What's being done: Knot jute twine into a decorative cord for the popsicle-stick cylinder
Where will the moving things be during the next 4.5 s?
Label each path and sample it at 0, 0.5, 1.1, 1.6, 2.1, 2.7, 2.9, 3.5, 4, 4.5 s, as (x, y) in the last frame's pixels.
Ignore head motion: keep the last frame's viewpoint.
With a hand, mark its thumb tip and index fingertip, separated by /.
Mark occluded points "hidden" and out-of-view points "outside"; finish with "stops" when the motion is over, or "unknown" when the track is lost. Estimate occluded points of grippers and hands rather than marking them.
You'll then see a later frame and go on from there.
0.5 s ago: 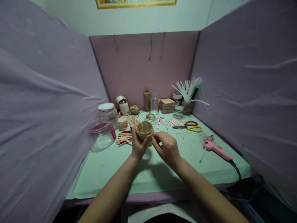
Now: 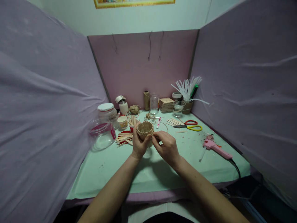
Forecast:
popsicle-stick cylinder: (145, 133) (146, 132) (126, 152) (126, 152) (126, 152) (126, 152) (126, 152) (126, 152) (126, 152) (138, 143)
jute twine cord: (152, 134) (153, 132) (151, 124) (155, 135) (159, 135) (165, 133) (161, 134) (149, 134) (125, 135) (139, 131)
left hand: (150, 134)/(139, 123) (152, 133)/(140, 124) (147, 132)/(140, 121) (156, 138)/(157, 133) (152, 136)/(153, 138) (149, 141)/(151, 145) (147, 139)/(149, 144) (149, 136)/(151, 137) (115, 141)/(117, 145) (138, 139)/(141, 139)
right hand: (153, 137)/(151, 137) (156, 134)/(154, 134) (159, 130)/(157, 130) (157, 137)/(155, 136) (165, 134)/(163, 137) (181, 123)/(179, 129) (174, 126)/(174, 126) (153, 136)/(150, 135) (138, 134)/(138, 137) (147, 138)/(145, 138)

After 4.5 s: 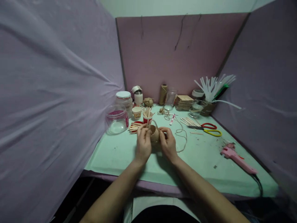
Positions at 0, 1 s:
popsicle-stick cylinder: (154, 134) (163, 136)
jute twine cord: (155, 123) (167, 125)
right hand: (161, 132)/(160, 131) (181, 127)/(181, 129)

